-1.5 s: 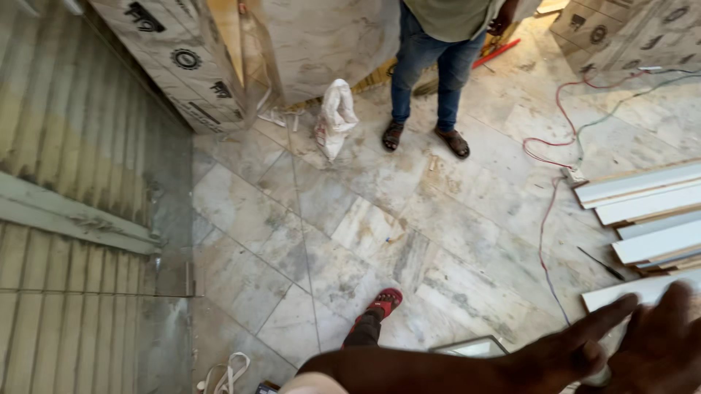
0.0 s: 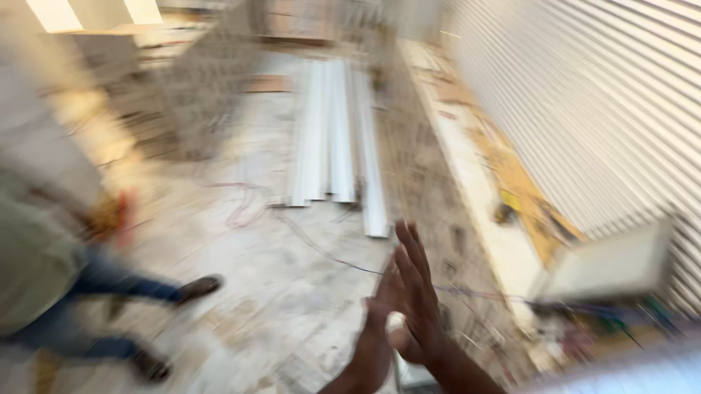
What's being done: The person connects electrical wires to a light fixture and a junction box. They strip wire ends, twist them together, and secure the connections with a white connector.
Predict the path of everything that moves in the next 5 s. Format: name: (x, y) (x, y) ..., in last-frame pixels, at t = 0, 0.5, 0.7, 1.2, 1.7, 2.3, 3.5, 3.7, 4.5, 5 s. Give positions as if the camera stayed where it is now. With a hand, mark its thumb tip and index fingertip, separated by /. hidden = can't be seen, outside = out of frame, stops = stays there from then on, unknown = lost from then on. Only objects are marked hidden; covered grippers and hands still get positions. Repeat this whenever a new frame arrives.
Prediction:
small cream masking tape roll: (394, 321) (462, 363) (484, 377) (508, 391) (514, 384) (503, 380) (289, 116) (390, 237) (425, 342) (430, 337)
left hand: (360, 290)/(388, 255) (506, 341)/(521, 338) (502, 356)/(505, 370) (524, 387)/(526, 392) (529, 376)/(532, 385) (518, 373)/(521, 381) (293, 110)/(283, 94) (388, 227)/(391, 224) (432, 333)/(436, 339) (426, 311)/(438, 336)
right hand: (399, 333)/(402, 254) (514, 335)/(547, 311) outside outside outside outside unknown

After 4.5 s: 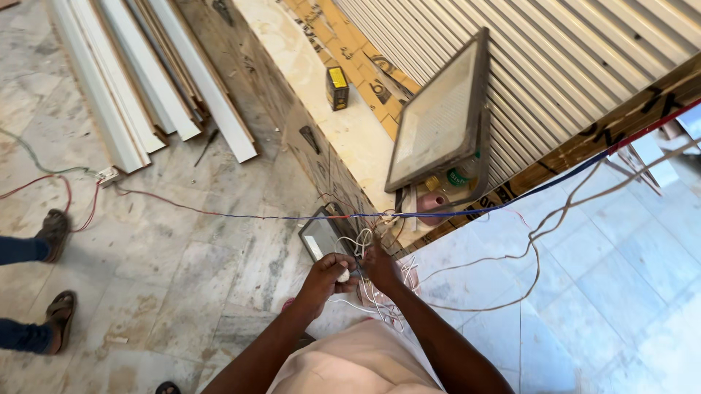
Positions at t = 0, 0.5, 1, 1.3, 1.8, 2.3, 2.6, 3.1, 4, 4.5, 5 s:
small cream masking tape roll: (342, 274) (344, 267) (376, 279) (397, 293) (380, 305) (373, 294) (361, 288) (353, 280) (382, 275) (399, 288) (414, 289)
left hand: (344, 263)/(351, 264) (331, 245)/(354, 255) (373, 269)/(380, 263) (392, 279)/(398, 282) (372, 277)/(383, 304) (369, 274)/(377, 286) (359, 267)/(366, 280) (355, 261)/(360, 275) (385, 267)/(390, 259) (406, 264)/(408, 279) (415, 286)/(420, 279)
right hand: (365, 258)/(374, 239) (370, 265)/(366, 272) (391, 282)/(383, 287) (402, 298)/(402, 302) (448, 286)/(446, 281) (443, 281)/(444, 274) (441, 273)/(443, 273) (398, 260)/(400, 262) (386, 280)/(391, 287) (439, 279)/(439, 272) (437, 276)/(436, 274)

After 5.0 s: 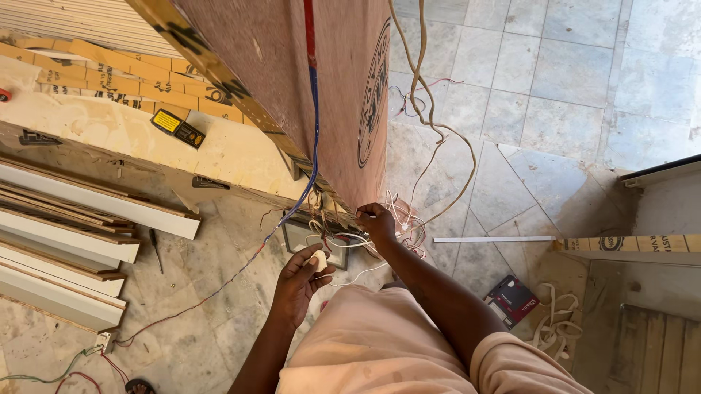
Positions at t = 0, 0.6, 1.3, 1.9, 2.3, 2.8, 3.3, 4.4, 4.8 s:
small cream masking tape roll: (318, 260) (310, 263) (303, 270) (275, 272) (258, 285) (263, 285) (275, 283) (333, 267) (339, 263)
left hand: (313, 260)/(320, 246) (306, 262)/(311, 248) (298, 271)/(304, 257) (272, 275)/(273, 259) (258, 283)/(263, 266) (239, 283)/(265, 265) (268, 282)/(277, 267) (328, 261)/(335, 258) (333, 256)/(342, 252)
right hand: (359, 214)/(360, 212) (363, 217)/(362, 219) (357, 219)/(356, 222) (299, 251)/(305, 257) (278, 283)/(279, 290) (278, 283)/(286, 288) (281, 285)/(296, 290) (357, 256)/(356, 258) (368, 209)/(368, 215)

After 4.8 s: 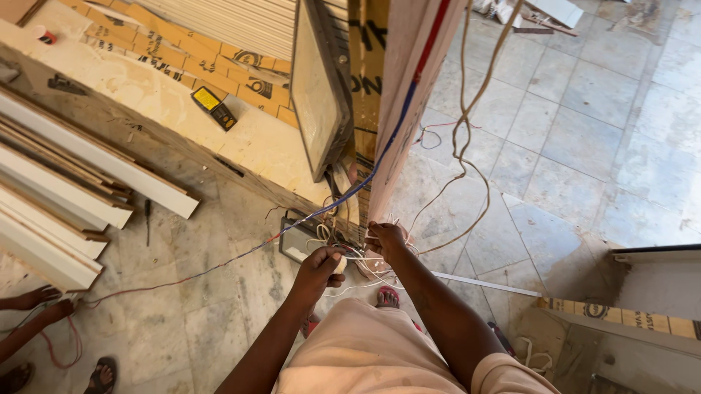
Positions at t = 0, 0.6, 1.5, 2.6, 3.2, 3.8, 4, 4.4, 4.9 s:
small cream masking tape roll: (340, 264) (335, 259) (314, 263) (313, 257) (314, 258) (319, 259) (320, 259) (314, 260) (310, 261)
left hand: (336, 255)/(343, 254) (333, 249)/(340, 250) (312, 254)/(320, 254) (311, 245)/(320, 248) (323, 257)/(325, 256) (329, 257)/(331, 256) (328, 259)/(331, 258) (322, 260)/(324, 259) (319, 260)/(322, 262)
right hand: (371, 221)/(370, 227) (369, 231)/(368, 235) (351, 239)/(354, 244) (369, 246)/(368, 243) (369, 226)/(371, 223) (366, 226)/(367, 224) (370, 226)/(370, 225) (371, 235)/(370, 232) (366, 229)/(366, 229)

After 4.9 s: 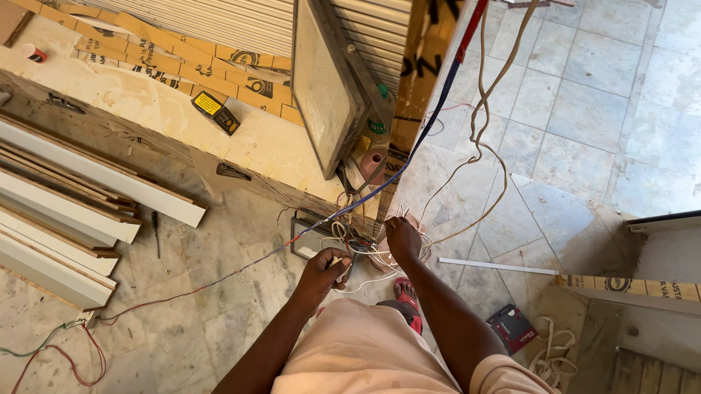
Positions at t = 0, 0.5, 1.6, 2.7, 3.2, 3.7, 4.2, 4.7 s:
small cream masking tape roll: (337, 262) (315, 269) (298, 268) (284, 288) (292, 286) (295, 288) (294, 286) (291, 283)
left hand: (347, 260)/(349, 261) (325, 268)/(328, 265) (296, 263)/(305, 257) (295, 284)/(297, 289) (304, 285)/(304, 290) (307, 286)/(309, 290) (305, 285)/(306, 288) (293, 279)/(304, 275)
right hand: (388, 224)/(388, 223) (362, 266)/(364, 268) (331, 271)/(342, 268) (386, 219)/(383, 220) (385, 217)/(382, 218) (376, 223)/(375, 228) (374, 220)/(377, 222) (366, 244)/(369, 246)

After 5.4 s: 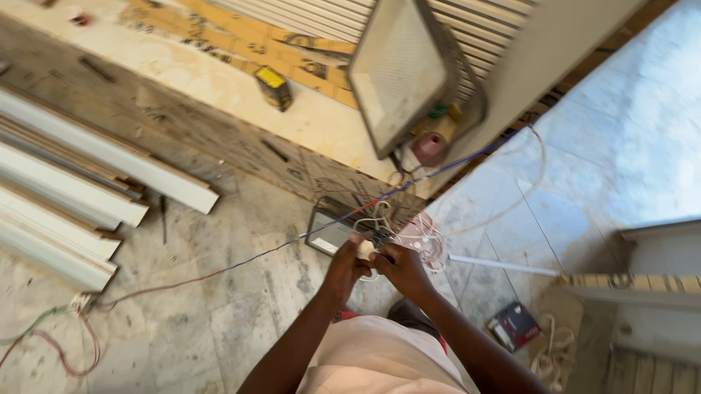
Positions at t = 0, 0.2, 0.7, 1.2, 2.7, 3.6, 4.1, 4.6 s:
small cream masking tape roll: (366, 251) (365, 263) (385, 282) (441, 289) (402, 265) (422, 258) (429, 246) (426, 243)
left hand: (356, 241)/(370, 236) (362, 259)/(370, 248) (374, 273)/(386, 272) (430, 283)/(438, 278) (408, 264)/(411, 261) (427, 260)/(425, 243) (435, 248)/(423, 224) (431, 242)/(420, 225)
right hand: (374, 258)/(379, 264) (370, 264)/(377, 270) (385, 289)/(404, 287) (447, 291)/(458, 283) (433, 214)/(438, 207) (438, 218)/(440, 214) stops

